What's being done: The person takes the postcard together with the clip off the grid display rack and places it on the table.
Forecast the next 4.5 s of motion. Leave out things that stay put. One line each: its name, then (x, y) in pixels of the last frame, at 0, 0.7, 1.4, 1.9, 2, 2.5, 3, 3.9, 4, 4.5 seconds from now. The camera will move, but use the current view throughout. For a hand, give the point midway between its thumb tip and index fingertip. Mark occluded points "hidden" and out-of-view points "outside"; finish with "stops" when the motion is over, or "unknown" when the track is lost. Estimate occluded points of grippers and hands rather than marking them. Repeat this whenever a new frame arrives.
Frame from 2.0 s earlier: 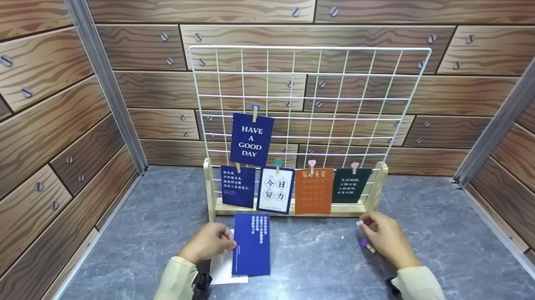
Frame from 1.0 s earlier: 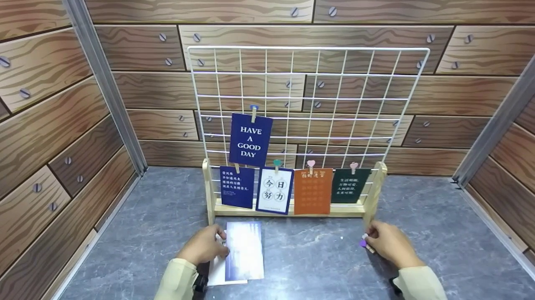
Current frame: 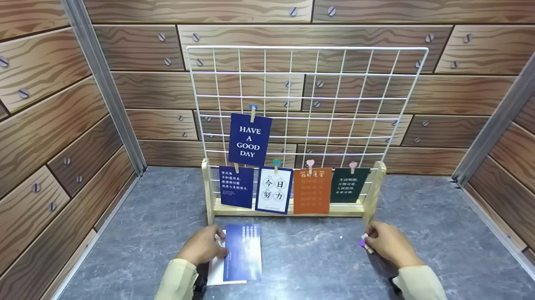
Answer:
left hand: (234, 248) (235, 238) (235, 219) (234, 207) (233, 206) (231, 203) (231, 203) (233, 201) stops
right hand: (371, 239) (368, 233) (367, 221) (366, 218) (366, 217) (367, 214) (368, 213) (366, 213) (366, 212) (364, 209)

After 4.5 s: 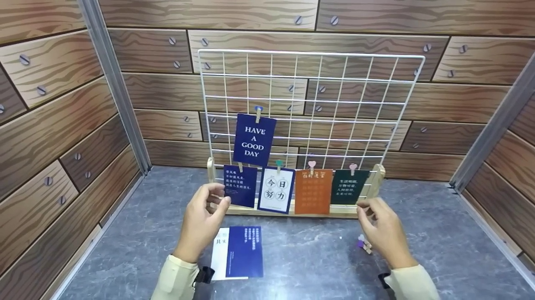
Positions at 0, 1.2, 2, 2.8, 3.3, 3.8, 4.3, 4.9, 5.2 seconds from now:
blue HAVE A GOOD DAY postcard: (254, 140) (254, 140) (253, 140) (253, 141) (253, 142) (253, 143) (253, 143) (255, 142) (260, 149)
wooden clip with blue heart: (258, 114) (258, 114) (259, 114) (259, 118) (258, 118) (257, 119) (258, 121) (265, 123) (272, 132)
left hand: (236, 195) (237, 167) (244, 151) (246, 154) (247, 154) (246, 154) (246, 155) (248, 155) (251, 161)
right hand: (363, 210) (321, 161) (269, 115) (262, 114) (262, 116) (261, 118) (264, 120) (273, 122) (281, 133)

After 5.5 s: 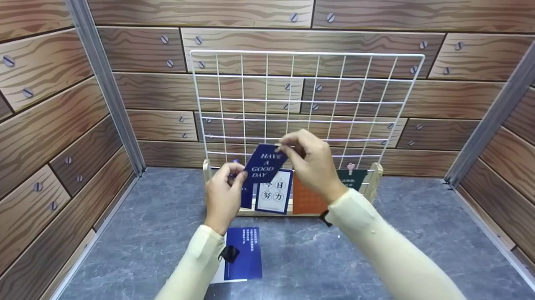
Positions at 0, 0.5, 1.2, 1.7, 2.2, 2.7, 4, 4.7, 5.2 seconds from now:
blue HAVE A GOOD DAY postcard: (264, 164) (273, 183) (266, 190) (264, 190) (258, 190) (257, 193) (265, 227) (280, 250) (281, 252)
wooden clip with blue heart: (278, 148) (296, 163) (327, 180) (344, 188) (364, 196) (367, 197) (363, 213) (364, 221) (365, 226)
left hand: (254, 175) (261, 191) (253, 201) (251, 203) (248, 204) (248, 205) (261, 221) (276, 255) (277, 262)
right hand: (289, 149) (307, 167) (337, 184) (354, 191) (373, 199) (378, 199) (363, 217) (366, 224) (367, 225)

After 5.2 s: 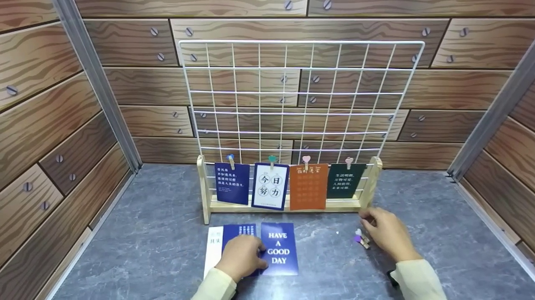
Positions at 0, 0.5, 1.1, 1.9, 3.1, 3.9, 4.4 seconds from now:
blue postcard with vertical Chinese text: (240, 231) (240, 231) (240, 250) stops
wooden clip with blue heart: (364, 222) (365, 226) (364, 231) (364, 234) (366, 235) (366, 235) hidden
white postcard with Chinese text: (214, 247) (214, 247) (215, 262) (216, 265) (213, 260) (205, 252) (205, 252)
left hand: (274, 259) (273, 254) (226, 250) (235, 248) (228, 238) (251, 195) (277, 192)
right hand: (367, 221) (367, 228) (367, 228) (365, 229) (367, 224) (349, 192) (330, 173)

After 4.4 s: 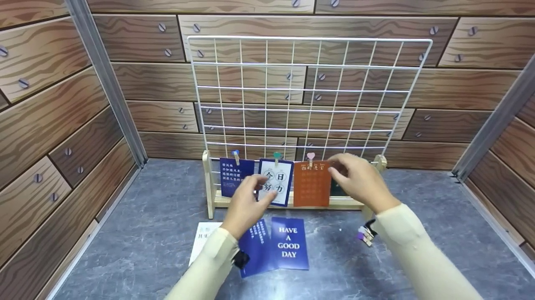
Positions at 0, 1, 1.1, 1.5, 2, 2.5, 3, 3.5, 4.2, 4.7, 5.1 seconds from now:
left hand: (281, 188) (305, 190) (304, 189) (304, 187) (302, 184) (302, 184) (301, 184) (300, 183) (300, 183) (300, 183) (298, 187)
right hand: (334, 170) (315, 160) (315, 161) (314, 161) (315, 162) (316, 162) (316, 162) (316, 162) (316, 162) (316, 163) (318, 166)

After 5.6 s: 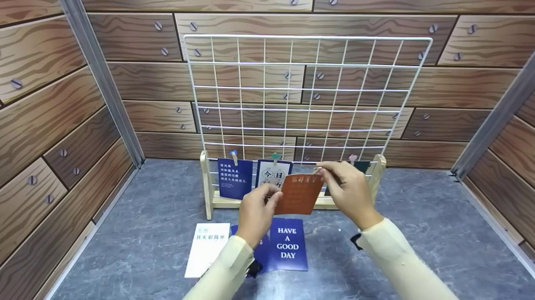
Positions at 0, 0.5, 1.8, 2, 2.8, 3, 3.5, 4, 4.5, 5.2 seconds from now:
orange postcard: (299, 194) (280, 199) (241, 198) (238, 200) (220, 215) (215, 219) (188, 219) (171, 229) (167, 237) (169, 237)
wooden clip with pink heart: (318, 171) (336, 179) (377, 196) (374, 196) (361, 209) (358, 211) (354, 224) (352, 230) (350, 235) (351, 236)
left hand: (289, 195) (269, 201) (231, 198) (229, 199) (213, 209) (208, 212) (184, 211) (165, 220) (164, 223) (178, 229)
right hand: (325, 171) (345, 181) (379, 196) (378, 197) (364, 211) (361, 212) (358, 225) (356, 232) (353, 238) (354, 238)

